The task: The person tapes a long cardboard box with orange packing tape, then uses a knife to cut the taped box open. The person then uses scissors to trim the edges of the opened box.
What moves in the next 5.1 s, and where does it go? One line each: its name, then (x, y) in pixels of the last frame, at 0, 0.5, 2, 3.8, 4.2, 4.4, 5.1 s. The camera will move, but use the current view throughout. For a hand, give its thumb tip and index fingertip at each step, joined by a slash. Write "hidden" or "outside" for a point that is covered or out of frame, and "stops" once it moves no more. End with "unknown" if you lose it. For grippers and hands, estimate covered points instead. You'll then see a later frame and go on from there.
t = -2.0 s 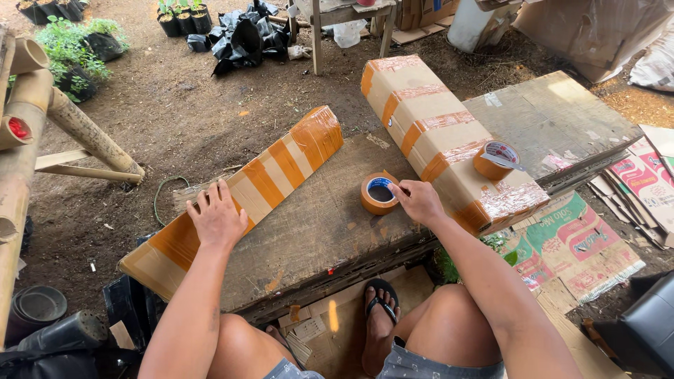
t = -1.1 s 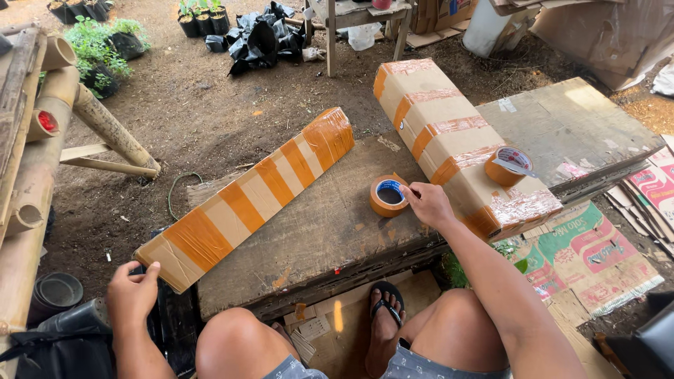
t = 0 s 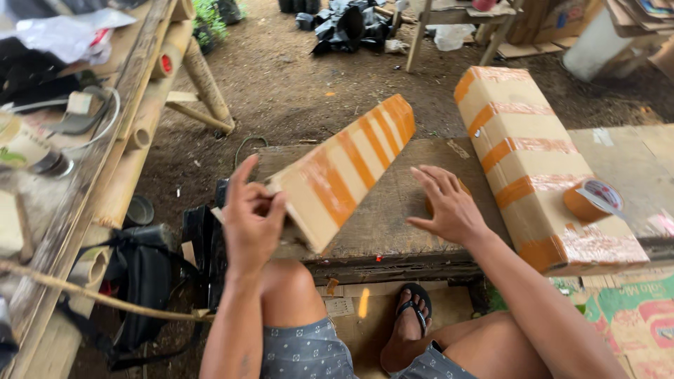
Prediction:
long triangular cardboard box with orange tape stripes: (342, 168) (355, 194) (462, 148) hidden (370, 208) (331, 181) (390, 235)
left hand: (284, 197)/(253, 159) (351, 253)/(329, 210) (385, 198)/(356, 128) unknown
right hand: (408, 218)/(415, 172) (364, 268)/(351, 240) (559, 147)/(497, 103) (463, 257)/(419, 176) (391, 305)/(364, 252) (385, 298)/(361, 252) (400, 273)/(397, 243)

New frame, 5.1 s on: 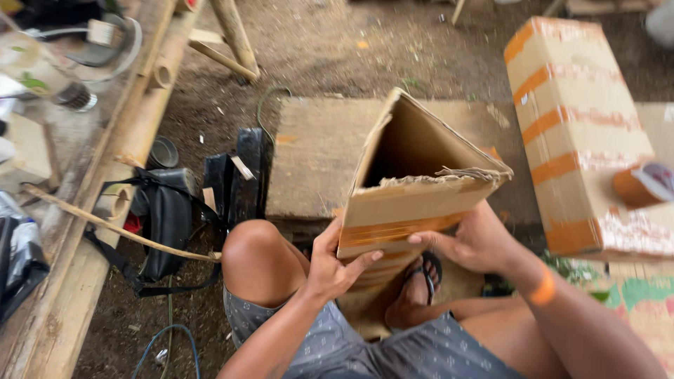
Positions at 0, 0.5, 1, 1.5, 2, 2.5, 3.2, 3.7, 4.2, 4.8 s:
long triangular cardboard box with orange tape stripes: (411, 200) (398, 261) (379, 263) (345, 225) (344, 214) (351, 201) (361, 211) (358, 227) (375, 252) (389, 264)
small dark knife blade: hidden hidden hidden (464, 204) (464, 204) (464, 204) (463, 198) (468, 194) (463, 186) (461, 195)
left hand: (380, 252)/(365, 207) (371, 336)/(321, 219) (368, 320)/(321, 233) (345, 269)/(321, 220) (374, 257)/(362, 248) (364, 234)/(358, 231) (379, 222)/(374, 226) (285, 185)/(273, 206) (365, 274)/(356, 243) (393, 325)/(396, 305)
right hand: (417, 240)/(418, 209) (433, 261)/(424, 247) (418, 252)/(398, 226) (371, 248)/(377, 226) (429, 185)/(429, 162) (486, 170)/(475, 152) (465, 201)/(467, 191) (465, 195)/(469, 189) (460, 190)/(466, 180) (459, 199)/(463, 191)

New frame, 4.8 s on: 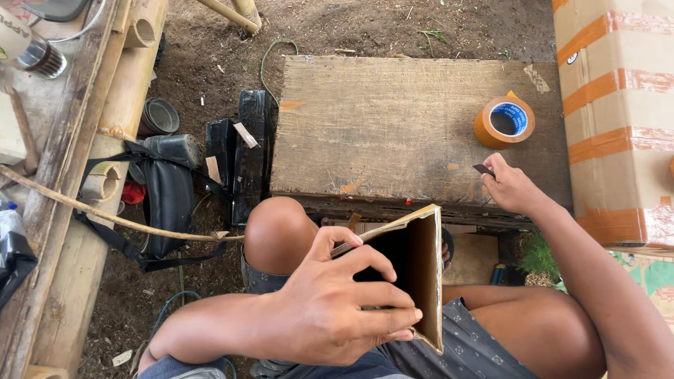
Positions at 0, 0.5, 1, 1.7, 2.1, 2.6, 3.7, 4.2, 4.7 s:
long triangular cardboard box with orange tape stripes: (405, 268) (379, 219) (372, 231) (399, 223) (410, 194) (392, 217) (392, 232) (395, 227) (394, 221)
small dark knife blade: (484, 169) (482, 171) (483, 168) (482, 152) (479, 158) (492, 153) (452, 188) (453, 183) (443, 182)
left hand: (407, 338)/(411, 316) (394, 260)/(400, 251) (264, 186)/(272, 189) (455, 319)/(420, 285) (452, 274)/(443, 262) (435, 185)/(435, 171) (415, 214)/(412, 176) (415, 212)/(413, 176) (417, 210)/(413, 167)
right hand: (481, 174)/(486, 164) (482, 176)/(486, 169) (482, 174)/(483, 167) (485, 159)/(486, 162) (483, 167)/(482, 171) (490, 151)/(489, 150) (475, 191)/(501, 190) (474, 192)/(501, 196) (462, 188)/(481, 199)

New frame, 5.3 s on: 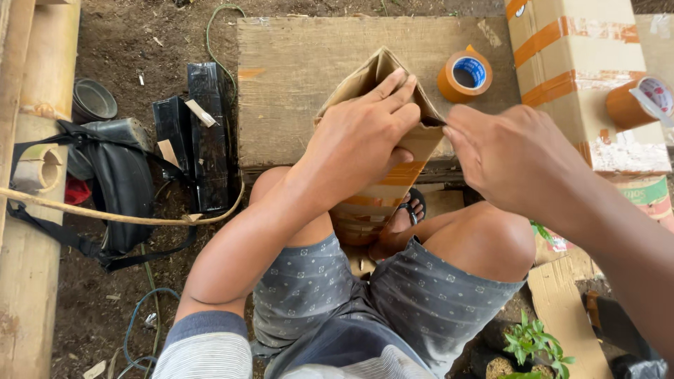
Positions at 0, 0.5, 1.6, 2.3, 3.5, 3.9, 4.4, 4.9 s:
long triangular cardboard box with orange tape stripes: (384, 179) (384, 176) (383, 175) (377, 176) (442, 221) (378, 197) (389, 190) (389, 189)
small dark knife blade: (435, 123) (447, 141) (433, 154) (426, 161) (598, 198) (515, 167) (452, 145) (464, 145)
left hand: (407, 159)/(407, 118) (400, 159)/(395, 122) (395, 158)/(397, 123) (392, 160)/(390, 126) (393, 259)/(399, 245) (443, 167)/(431, 146) (419, 168)/(424, 121) (427, 159)/(416, 135)
right hand: (453, 137)/(467, 142) (453, 152)/(464, 156) (437, 165)/(443, 165) (430, 173)/(429, 167) (604, 211)/(582, 217) (531, 183)/(525, 187) (474, 152)/(491, 155) (475, 157)/(498, 160)

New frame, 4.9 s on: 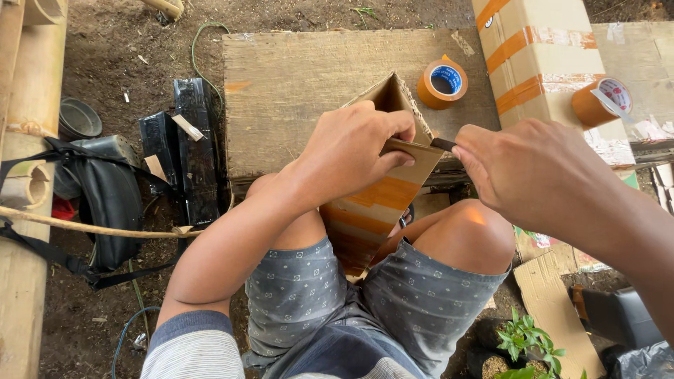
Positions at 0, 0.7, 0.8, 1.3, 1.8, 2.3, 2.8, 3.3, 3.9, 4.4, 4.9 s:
small dark knife blade: (443, 144) (441, 149) (438, 151) (435, 145) (442, 155) (423, 136) (432, 149) (434, 149) (435, 163) (431, 165) hidden
left hand: (410, 159)/(399, 137) (406, 163)/(418, 114) (405, 167)/(423, 120) (405, 164)/(421, 120) (403, 168)/(423, 122) (395, 160)/(415, 106) (403, 166)/(421, 107) (398, 163)/(419, 106) (402, 164)/(424, 107) (402, 164)/(428, 106) (402, 165)/(426, 102)
right hand: (455, 155)/(476, 157) (449, 159)/(473, 167) (440, 157)/(466, 162) (447, 153)/(462, 164) (451, 165)/(462, 172) (426, 142)/(437, 151) (435, 154)/(442, 161) (436, 160)/(446, 167) (436, 169)/(446, 177) (431, 175)/(428, 171) (424, 185)/(428, 184)

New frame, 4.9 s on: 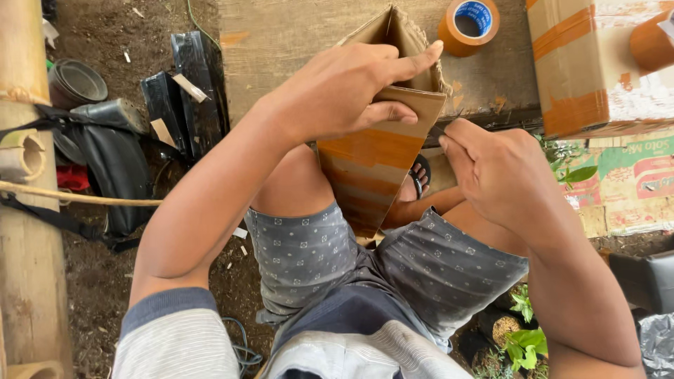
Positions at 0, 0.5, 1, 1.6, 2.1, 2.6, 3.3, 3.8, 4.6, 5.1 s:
long triangular cardboard box with orange tape stripes: (377, 139) (379, 139) (379, 143) (379, 129) (378, 112) (375, 110) (421, 199) (398, 197) (419, 242) (417, 243)
left hand: (413, 121)/(443, 41) (411, 119)/(443, 41) (409, 119)/(434, 46) (371, 117)/(363, 103) (371, 141)/(373, 117) (405, 201)/(373, 131) (397, 163)/(383, 155) (368, 159)/(363, 153) (370, 226)/(369, 193) (363, 215)/(370, 192)
right hand: (437, 144)/(442, 143) (431, 138)/(431, 137) (438, 151)/(436, 141) (460, 96)/(461, 92) (452, 89)/(466, 73) (382, 53)/(398, 45) (455, 152)/(446, 155) (441, 161)/(420, 156) (420, 190)/(401, 184) (414, 190)/(418, 190)

